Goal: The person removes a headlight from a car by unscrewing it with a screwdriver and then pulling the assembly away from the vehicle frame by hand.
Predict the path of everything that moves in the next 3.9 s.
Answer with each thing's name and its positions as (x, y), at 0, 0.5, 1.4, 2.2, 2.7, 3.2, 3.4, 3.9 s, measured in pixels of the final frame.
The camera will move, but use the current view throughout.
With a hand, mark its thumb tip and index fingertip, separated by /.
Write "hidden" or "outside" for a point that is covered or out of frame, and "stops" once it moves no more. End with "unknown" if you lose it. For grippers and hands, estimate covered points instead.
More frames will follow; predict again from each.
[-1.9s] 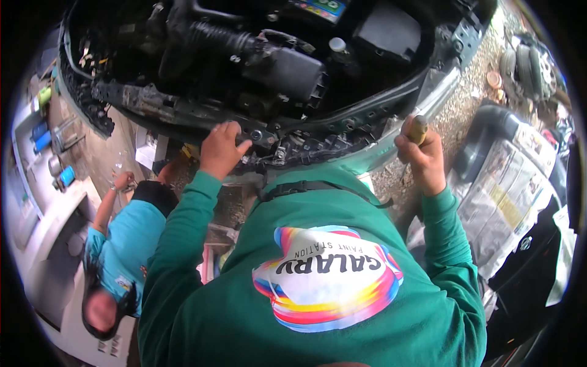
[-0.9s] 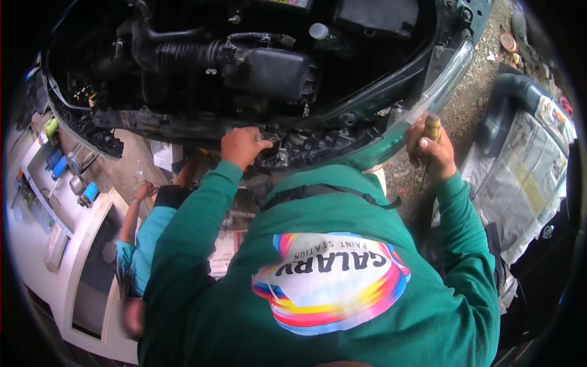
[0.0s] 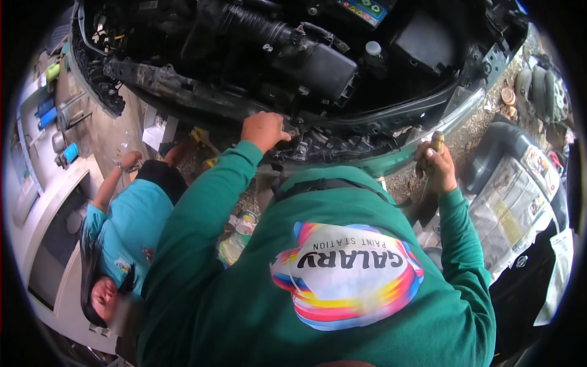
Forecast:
left hand: (288, 138)/(276, 129) (288, 139)/(275, 130) (280, 140)/(270, 132) (251, 130)/(237, 119) (285, 136)/(267, 125) (289, 134)/(269, 124) (291, 133)/(271, 123) (284, 134)/(273, 120)

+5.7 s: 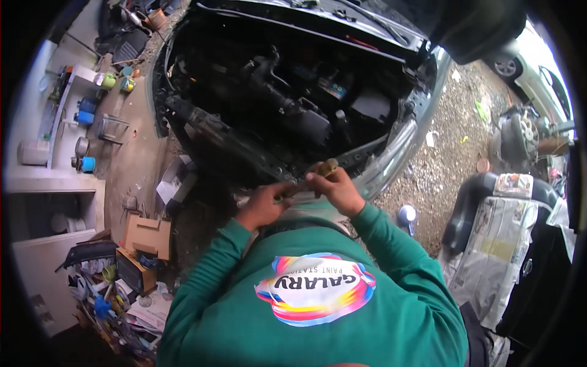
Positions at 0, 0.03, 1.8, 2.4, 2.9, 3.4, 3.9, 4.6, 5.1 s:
yellow-handled screwdriver: (324, 170) (318, 167) (353, 46) hidden hidden hidden hidden hidden hidden
left hand: (289, 200)/(290, 188) (290, 200)/(291, 189) (204, 271)/(201, 268) (225, 263)/(224, 265) (233, 291)/(231, 289) (197, 255)/(197, 257) (183, 190)/(181, 191) (177, 178)/(179, 180) (148, 194)/(152, 194)
right hand: (312, 176)/(311, 177) (304, 174)/(303, 176) (375, 28)/(377, 28) (326, 109)/(324, 103) (293, 168)/(289, 161) (216, 142)/(216, 131) (211, 116)/(217, 100) (212, 117)/(212, 102) (193, 151)/(188, 131)

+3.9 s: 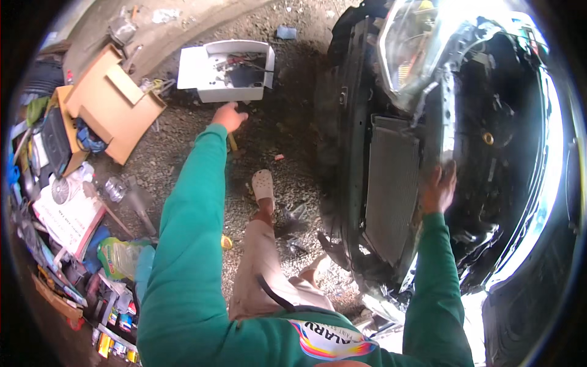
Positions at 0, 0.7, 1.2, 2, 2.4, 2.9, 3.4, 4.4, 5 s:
metal T-handle socket wrench: hidden hidden (328, 252) (431, 351) (433, 335) hidden hidden hidden hidden
left hand: (247, 115)/(235, 105) (249, 80)/(244, 81) (317, 259)/(310, 241) (399, 311)/(408, 299) (393, 300)/(404, 288) (399, 297)/(401, 293) (410, 306)/(413, 302) (422, 312)/(424, 308) (420, 305)/(421, 302)
right hand: (438, 166)/(455, 161) (440, 175)/(457, 166) (403, 201)/(433, 177) (432, 358)/(429, 356) (426, 341)/(423, 340) (420, 331)/(424, 328) (415, 342)/(428, 333) (423, 343)/(432, 334) (438, 331)/(449, 322)

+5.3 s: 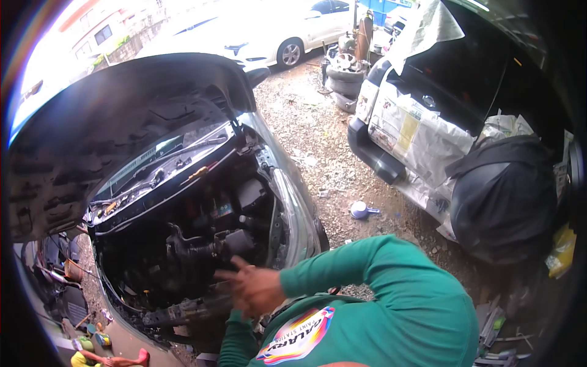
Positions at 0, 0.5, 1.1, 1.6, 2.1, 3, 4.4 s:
metal T-handle socket wrench: hidden hidden hidden (253, 273) (252, 272) (257, 282) (326, 218)
left hand: (259, 277)/(260, 270) (267, 279)/(265, 271) (270, 274)/(268, 265) (270, 270)/(267, 260) (268, 268)/(266, 261) (273, 275)/(274, 273) (276, 283)/(272, 278)
right hand: (247, 300)/(244, 291) (251, 289)/(243, 273) (250, 284)/(246, 265) (257, 286)/(255, 278) (258, 288)/(249, 277) (260, 297)/(249, 292) (337, 172)/(333, 172)

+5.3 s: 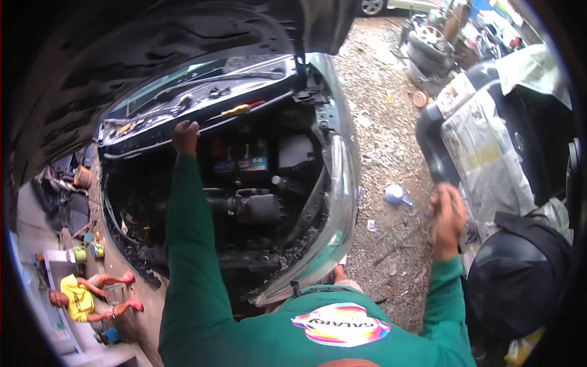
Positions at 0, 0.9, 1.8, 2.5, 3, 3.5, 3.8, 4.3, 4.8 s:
metal T-handle socket wrench: (406, 239) (325, 104) (336, 89) (330, 103) (331, 99) (332, 95) (326, 98) (315, 103) hidden
left hand: (193, 125)/(189, 119) (320, 116)/(316, 117) (330, 111)/(325, 99) (331, 103)/(331, 102) (326, 106)/(325, 96) (340, 100)/(336, 97) (326, 101)/(325, 96) (324, 106)/(320, 104) (319, 102)/(314, 98)
right hand: (441, 189)/(436, 187) (320, 77)/(323, 72) (331, 54)/(320, 58) (333, 90)/(326, 75) (321, 106)/(310, 94) (330, 77)/(323, 77) (322, 107)/(310, 99) (321, 88)/(307, 83) (306, 96)/(297, 82)

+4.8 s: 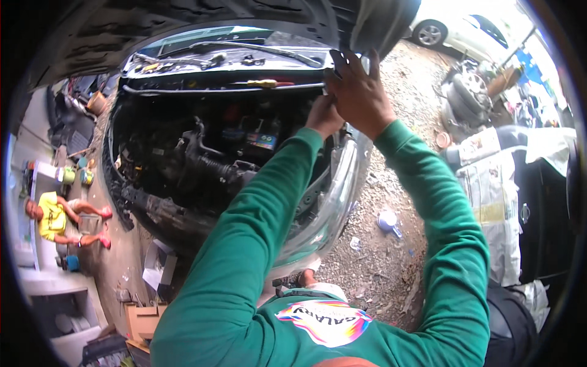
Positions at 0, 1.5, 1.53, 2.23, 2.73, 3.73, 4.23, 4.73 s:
metal T-handle socket wrench: hidden (347, 94) (338, 96) (352, 117) (367, 113) (418, 223) (373, 239) (373, 231)
left hand: (347, 106)/(344, 101) (360, 111)/(353, 107) (355, 111)/(346, 107) (245, 248)/(250, 249) (333, 145)/(329, 131) (216, 72)/(216, 73) (332, 197)/(343, 172) (331, 211)/(341, 204)
right hand: (335, 94)/(332, 78) (352, 96)/(349, 95) (350, 101)/(348, 97) (363, 91)/(358, 78) (400, 87)/(384, 72) (476, 232)/(469, 222) (415, 248)/(411, 241) (404, 240)/(402, 234)

